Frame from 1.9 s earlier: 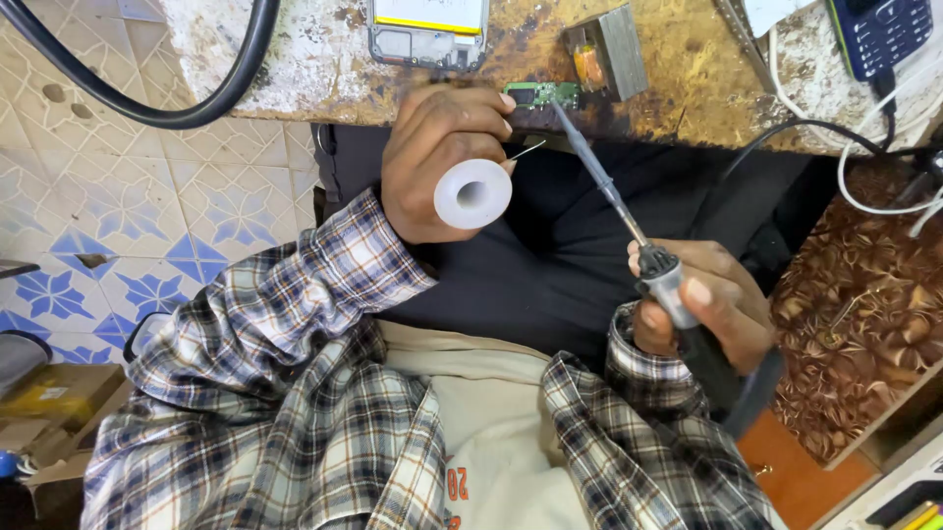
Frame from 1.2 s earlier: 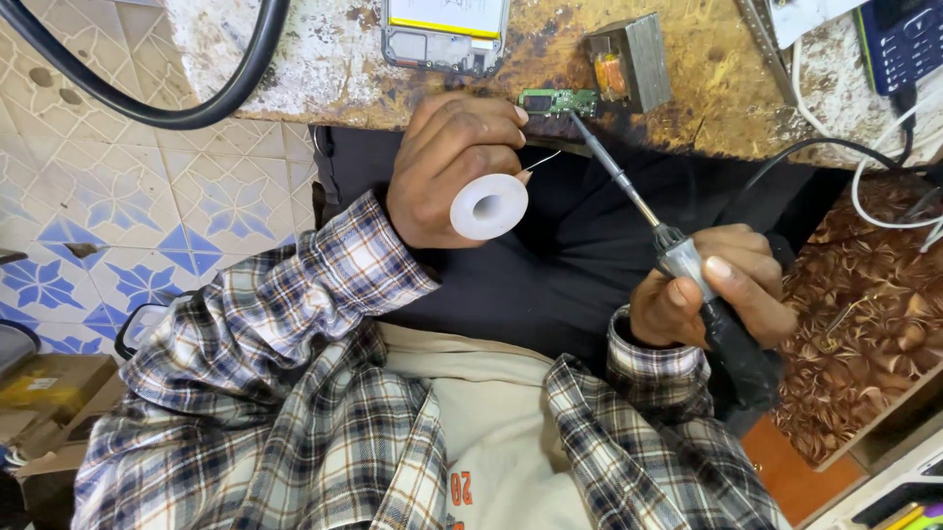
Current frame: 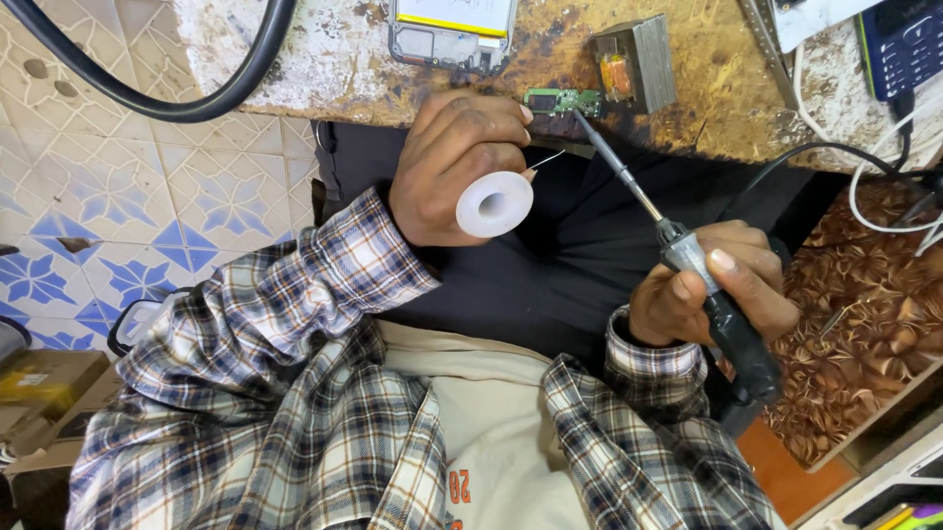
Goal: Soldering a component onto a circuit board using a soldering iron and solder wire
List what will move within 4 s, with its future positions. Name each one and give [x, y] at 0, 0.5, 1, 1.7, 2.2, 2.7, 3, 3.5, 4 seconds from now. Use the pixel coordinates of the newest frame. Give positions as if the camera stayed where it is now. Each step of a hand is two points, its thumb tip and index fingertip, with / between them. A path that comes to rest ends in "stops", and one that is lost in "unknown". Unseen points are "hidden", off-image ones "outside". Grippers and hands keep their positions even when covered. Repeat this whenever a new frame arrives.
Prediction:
soldering iron: [685, 253] [685, 253] [674, 283] [640, 268] [636, 268] [633, 268] [631, 268] [636, 273] [646, 276]
white spool of solder wire: [494, 205] [493, 204] [494, 204] [496, 203] [498, 202] [497, 202] [496, 203] [496, 201] [513, 176]
left hand: [536, 168]/[518, 168] [536, 167]/[518, 167] [535, 167]/[521, 167] [533, 170]/[517, 164] [533, 169]/[520, 163] [532, 170]/[518, 162] [533, 169]/[517, 163] [532, 170]/[519, 162] [540, 133]/[529, 133]
right hand: [695, 282]/[723, 270] [695, 283]/[724, 271] [679, 321]/[715, 310] [630, 310]/[662, 291] [623, 312]/[655, 290] [621, 309]/[650, 291] [618, 313]/[648, 292] [621, 316]/[653, 297] [631, 321]/[664, 300]

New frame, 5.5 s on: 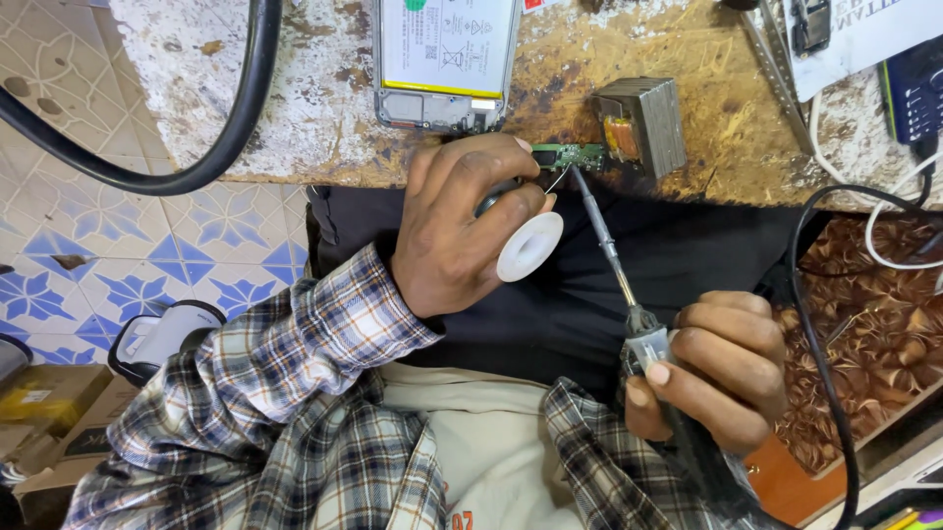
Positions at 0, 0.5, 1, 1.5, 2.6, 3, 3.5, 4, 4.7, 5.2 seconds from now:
white spool of solder wire: [529, 246] [529, 247] [521, 249] [513, 256] stops
left hand: [552, 205]/[540, 197] [553, 206]/[537, 200] [549, 208]/[536, 202] [542, 212]/[528, 208] stops
right hand: [636, 389]/[668, 374] [638, 385]/[666, 371] [632, 385]/[661, 371] [624, 384]/[646, 366] [623, 392]/[645, 373] [630, 385]/[657, 365] [657, 389]/[681, 367] [660, 386]/[691, 368] [638, 384]/[665, 369] [624, 389]/[635, 368]

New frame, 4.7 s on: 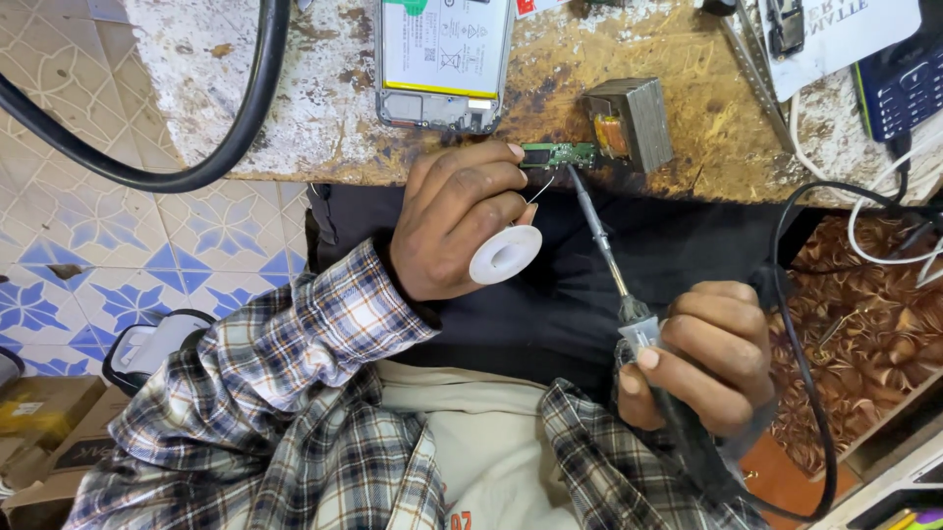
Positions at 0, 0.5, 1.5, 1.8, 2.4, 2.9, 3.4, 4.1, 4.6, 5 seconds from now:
white spool of solder wire: [505, 255] [510, 252] [510, 252] [511, 252] [515, 248] [525, 241] stops
left hand: [530, 212]/[521, 207] [537, 211]/[524, 207] [536, 211]/[525, 205] [536, 213]/[525, 206] [544, 211]/[530, 204] [552, 204]/[539, 195] stops
right hand: [630, 375]/[656, 359] [616, 380]/[627, 359] [622, 380]/[631, 356] [619, 381]/[632, 356] [636, 387]/[658, 363] [634, 385]/[657, 364] [633, 376]/[657, 362] [635, 377]/[659, 354] stops

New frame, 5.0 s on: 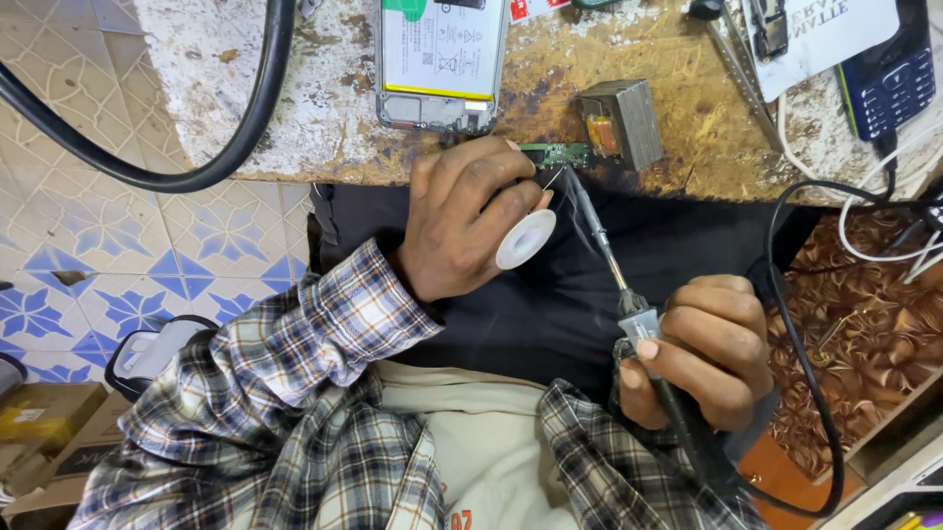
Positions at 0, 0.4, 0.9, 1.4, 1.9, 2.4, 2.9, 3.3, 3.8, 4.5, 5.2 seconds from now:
soldering iron: [641, 325] [641, 331] [638, 331] [633, 325] [637, 329] [643, 327] [644, 324] [661, 343] [761, 376] hidden [729, 209]
white spool of solder wire: [525, 238] [520, 244] [518, 244] [515, 248] [516, 247] [516, 247] [516, 247] [512, 246] [420, 177] [348, 181] [342, 190]
small metal transformer block: [620, 124] [620, 124] [620, 124] [620, 124] [620, 124] [620, 124] [620, 124] [620, 124] [620, 124] [620, 124] [611, 149]
left hand: [550, 202]/[535, 193] [547, 205]/[529, 201] [547, 205]/[526, 202] [537, 203]/[520, 206] [537, 204]/[521, 206] [539, 207]/[521, 207] [538, 208]/[521, 207] [540, 209]/[523, 209] [433, 185]/[406, 153] [386, 167]/[340, 152] [528, 261]/[542, 238]
right hand: [631, 370]/[653, 349] [629, 374]/[655, 354] [629, 375]/[652, 352] [624, 369]/[649, 346] [631, 372]/[654, 349] [633, 373]/[659, 350] [633, 368]/[658, 345] [654, 386]/[678, 362] [717, 412]/[757, 366] unknown

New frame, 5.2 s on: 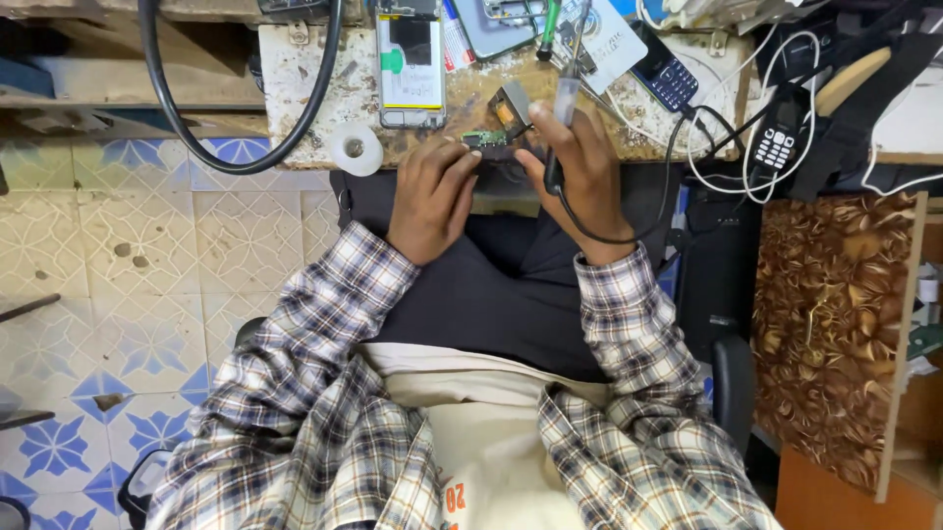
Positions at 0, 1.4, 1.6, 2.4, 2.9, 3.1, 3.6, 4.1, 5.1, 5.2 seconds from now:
soldering iron: [566, 97] [575, 96] [528, 130] [539, 133] [518, 144] [545, 134] [528, 137] [537, 124] [575, 181] [573, 186]
small green circuit board: [485, 140] [496, 150] [489, 151] [481, 148] [471, 168] [486, 174] [487, 183] [490, 176] [492, 160] [492, 159]
small metal transformer block: [511, 109] [525, 83] stops
left hand: [474, 180]/[477, 154] [474, 152]/[466, 144] [473, 151]/[465, 144] [455, 142]/[445, 122] [473, 174]/[478, 169] [486, 187]/[485, 182] [480, 193]/[475, 195] [470, 173]/[482, 200] [463, 154]/[480, 181] [463, 155]/[480, 181]
right hand: [520, 147]/[533, 109] [542, 133]/[541, 104] [512, 162]/[500, 141] [502, 157]/[509, 144] [478, 181]/[484, 154] [492, 174]/[507, 142] [499, 161]/[497, 148] [505, 158]/[508, 141] [583, 187]/[605, 185] [580, 193]/[598, 195]

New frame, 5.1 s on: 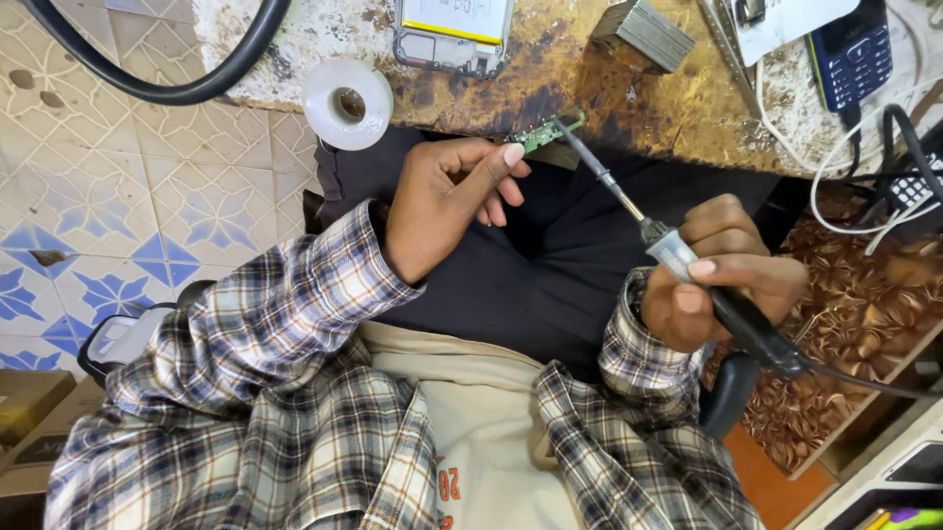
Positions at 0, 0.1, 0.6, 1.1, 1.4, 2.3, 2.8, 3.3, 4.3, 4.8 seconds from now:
soldering iron: [673, 253] [667, 255] [648, 251] [643, 249] [641, 250] [643, 253] stops
left hand: [514, 149]/[527, 184] [513, 149]/[526, 183] [512, 149]/[522, 174] [509, 147]/[522, 163] [511, 148]/[523, 166] [509, 149]/[522, 167] [508, 148]/[525, 167] stops
right hand: [687, 278]/[714, 271] [679, 285]/[695, 273] [653, 288]/[669, 267] [644, 288]/[661, 263] [640, 287]/[658, 263] [643, 288]/[660, 261] [641, 287]/[655, 261] [643, 289]/[657, 263] stops

